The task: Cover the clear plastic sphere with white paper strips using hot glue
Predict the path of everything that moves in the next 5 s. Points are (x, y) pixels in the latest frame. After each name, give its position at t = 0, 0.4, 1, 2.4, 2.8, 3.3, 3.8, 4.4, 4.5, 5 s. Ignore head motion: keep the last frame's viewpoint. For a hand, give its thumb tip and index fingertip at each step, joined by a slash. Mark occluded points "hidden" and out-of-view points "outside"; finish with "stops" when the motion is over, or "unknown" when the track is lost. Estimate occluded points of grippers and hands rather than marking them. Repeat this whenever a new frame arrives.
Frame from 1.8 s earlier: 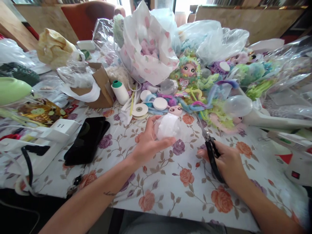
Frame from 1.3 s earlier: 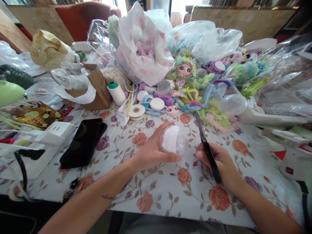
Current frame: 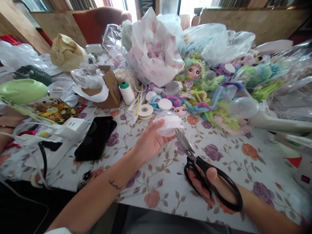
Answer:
left hand: (164, 117)/(168, 113) (167, 120)/(163, 108) (169, 122)/(163, 109) (172, 127)/(165, 114) (172, 127)/(166, 114) (172, 127)/(165, 113) (172, 128)/(166, 112) (172, 128)/(165, 113) stops

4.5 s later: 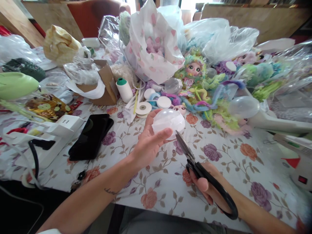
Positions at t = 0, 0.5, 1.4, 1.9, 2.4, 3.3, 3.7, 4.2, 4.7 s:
clear plastic sphere with white paper strips: (169, 123) (169, 124) (172, 126) (171, 125) (174, 129) (178, 143) (180, 140) (172, 128) (172, 125)
black-handled scissors: (194, 163) (194, 163) (196, 161) (196, 158) (210, 155) (202, 140) (208, 137) (196, 152) (196, 152)
left hand: (170, 128)/(164, 112) (171, 127)/(165, 113) (165, 120)/(171, 113) (167, 122)/(168, 110) (172, 124)/(171, 116) (183, 138)/(179, 131) (190, 151)/(182, 126) (173, 124)/(173, 115) (175, 128)/(169, 111)
right hand: (203, 182)/(197, 187) (197, 181)/(195, 187) (208, 174)/(200, 187) (209, 165)/(203, 191) (205, 169)/(207, 178) (186, 149)/(195, 151) (197, 148)/(202, 156) (217, 148)/(206, 185) (218, 150)/(206, 188)

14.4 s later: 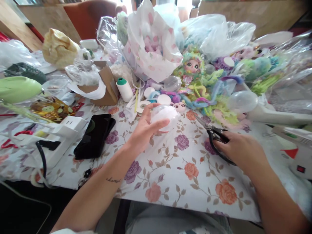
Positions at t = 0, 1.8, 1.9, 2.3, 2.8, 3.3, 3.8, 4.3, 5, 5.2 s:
clear plastic sphere with white paper strips: (164, 118) (168, 118) (168, 116) (165, 115) (163, 115) (166, 115) (168, 117) (170, 119) stops
black-handled scissors: (212, 131) (200, 131) stops
white hot glue gun with red trigger: (302, 148) hidden hidden (230, 152) (218, 155) stops
left hand: (168, 119)/(162, 105) (164, 115)/(169, 106) (162, 113)/(165, 102) (172, 129)/(160, 103) (174, 129)/(157, 101) (175, 131)/(161, 103) (177, 134)/(163, 105) (178, 136)/(166, 106) stops

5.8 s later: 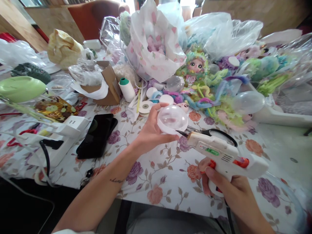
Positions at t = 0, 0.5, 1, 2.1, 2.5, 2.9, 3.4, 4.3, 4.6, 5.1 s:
clear plastic sphere with white paper strips: (173, 120) (172, 119) (171, 119) (175, 124) (185, 136) (186, 134) (187, 139) (185, 141) stops
white hot glue gun with red trigger: (222, 155) (222, 155) (222, 156) (246, 149) (251, 135) (230, 117) (226, 125) (225, 126) stops
left hand: (181, 139)/(169, 107) (181, 137)/(167, 106) (180, 137)/(167, 106) (183, 138)/(173, 111) (191, 148)/(186, 121) (189, 138)/(182, 122) (182, 136)/(184, 127) (186, 139)/(183, 132) (186, 141)/(182, 132) (187, 143)/(182, 131)
right hand: (204, 164)/(202, 177) (205, 163)/(203, 179) (204, 163)/(202, 179) (220, 156)/(212, 153) (220, 139)/(221, 138) (198, 129)/(203, 126) (195, 136)/(202, 130) (194, 139)/(200, 135) (193, 140)/(199, 138) (193, 142)/(198, 138)

